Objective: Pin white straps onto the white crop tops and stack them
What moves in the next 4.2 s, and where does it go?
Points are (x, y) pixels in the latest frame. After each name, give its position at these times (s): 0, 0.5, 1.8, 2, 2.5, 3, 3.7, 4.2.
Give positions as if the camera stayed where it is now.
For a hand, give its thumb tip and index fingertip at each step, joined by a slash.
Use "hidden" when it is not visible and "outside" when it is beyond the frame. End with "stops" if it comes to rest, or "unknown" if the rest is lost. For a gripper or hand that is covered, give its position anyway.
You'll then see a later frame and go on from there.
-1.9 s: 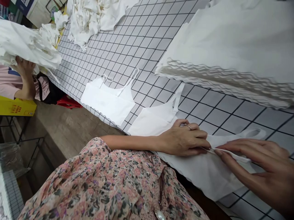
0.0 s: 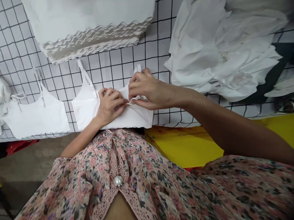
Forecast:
white crop top with straps: (114, 110) (114, 110) (113, 113) (113, 114) (113, 110) (114, 108) (113, 120) (113, 120)
pile of crumpled white crop tops: (4, 95) (4, 95) (4, 95) (4, 95) (4, 95) (4, 95) (4, 95) outside
left hand: (128, 104)/(128, 103) (126, 103)/(128, 103) (130, 103)/(129, 103) (129, 103)/(128, 105) (131, 103)/(127, 103) (123, 102)/(122, 91) (85, 115)/(73, 99) (13, 103)/outside
right hand: (131, 100)/(131, 103) (132, 99)/(132, 102) (130, 103)/(132, 104) (129, 103)/(130, 105) (134, 95)/(134, 92) (134, 64)/(131, 60) (138, 120)/(147, 105) (142, 122)/(148, 116)

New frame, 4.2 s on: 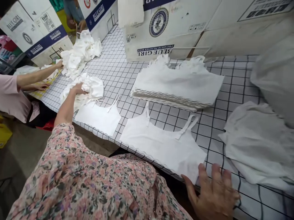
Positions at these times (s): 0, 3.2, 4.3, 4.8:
pile of crumpled white crop tops: (84, 89) outside stops
right hand: (183, 173)/(201, 165) (174, 93)/(215, 25) unknown

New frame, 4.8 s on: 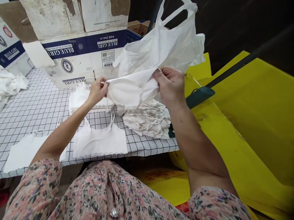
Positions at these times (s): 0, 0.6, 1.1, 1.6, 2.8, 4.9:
white crop top with straps: (132, 89) (122, 99) (131, 100) (125, 93) (133, 87) (96, 65)
left hand: (112, 83)/(108, 85) (115, 71)/(123, 78) (126, 94)/(127, 80) (123, 91)/(126, 72) (112, 75)/(107, 77) unknown
right hand: (149, 73)/(147, 82) (134, 93)/(132, 91) (140, 83)/(140, 80) (138, 90)/(130, 91) (154, 75)/(161, 71) (120, 65)/(122, 58)

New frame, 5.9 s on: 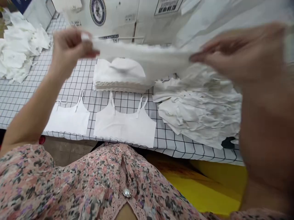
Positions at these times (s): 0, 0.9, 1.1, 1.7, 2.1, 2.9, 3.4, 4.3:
white crop top with straps: (142, 58) (129, 122) (128, 125) (128, 126) (129, 127) (130, 129) (130, 129) (124, 129)
left hand: (98, 59)/(97, 58) (95, 127)/(101, 127) (97, 130)/(102, 130) (104, 130)/(112, 125) (117, 131)/(118, 117) (120, 126)/(120, 114) (121, 126)/(119, 114) (111, 73)/(116, 80)
right hand: (174, 70)/(180, 66) (160, 135)/(156, 135) (156, 140)/(151, 140) (136, 148)/(135, 130) (151, 139)/(156, 123) (113, 94)/(115, 99) (117, 75)/(119, 80) (115, 73)/(107, 70)

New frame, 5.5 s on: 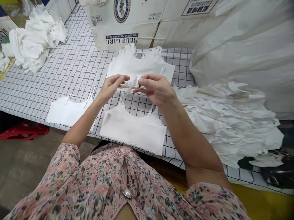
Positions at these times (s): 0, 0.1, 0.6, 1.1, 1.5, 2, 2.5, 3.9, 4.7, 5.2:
white crop top with straps: (133, 130) (133, 130) (133, 129) (134, 130) (134, 131) (133, 131) (135, 134) (137, 134) (136, 135) (136, 131)
left hand: (128, 76)/(130, 80) (130, 79)/(132, 79) (138, 93)/(133, 96) (133, 109)/(128, 111) (125, 118)/(122, 114) (126, 116)/(124, 116) (123, 120)/(122, 119) (123, 121)/(122, 121) (122, 121)/(119, 122) (121, 121)/(118, 120)
right hand: (136, 81)/(139, 83) (138, 80)/(140, 83) (131, 90)/(132, 85) (127, 110)/(129, 109) (127, 115)/(129, 116) (126, 113)/(128, 115) (124, 116)/(125, 118) (124, 117)/(124, 121) (121, 116)/(121, 118) (124, 105)/(127, 107)

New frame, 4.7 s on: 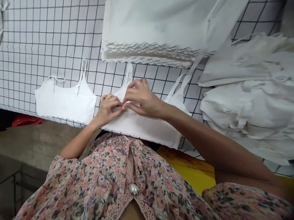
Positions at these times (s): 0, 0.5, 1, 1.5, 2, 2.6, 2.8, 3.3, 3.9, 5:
white crop top with straps: (143, 123) (143, 118) (142, 117) (138, 118) (142, 114) (137, 111) (136, 112) (145, 119) (149, 123) (141, 119)
left hand: (125, 108)/(122, 109) (124, 109)/(120, 107) (120, 106)/(117, 106) (117, 109)/(119, 100) (113, 116)/(116, 100) (152, 98)/(167, 85) (164, 66)/(170, 57) (176, 61)/(195, 58) (185, 96)/(186, 91) (149, 109)/(148, 104)
right hand: (124, 103)/(124, 105) (128, 87)/(132, 89) (128, 73)/(140, 66) (126, 84)/(123, 67) (153, 130)/(168, 113) (192, 17)/(200, 19) (188, 22)/(200, 15) (212, 53)/(201, 63) (191, 94)/(181, 97) (164, 105)/(163, 108)

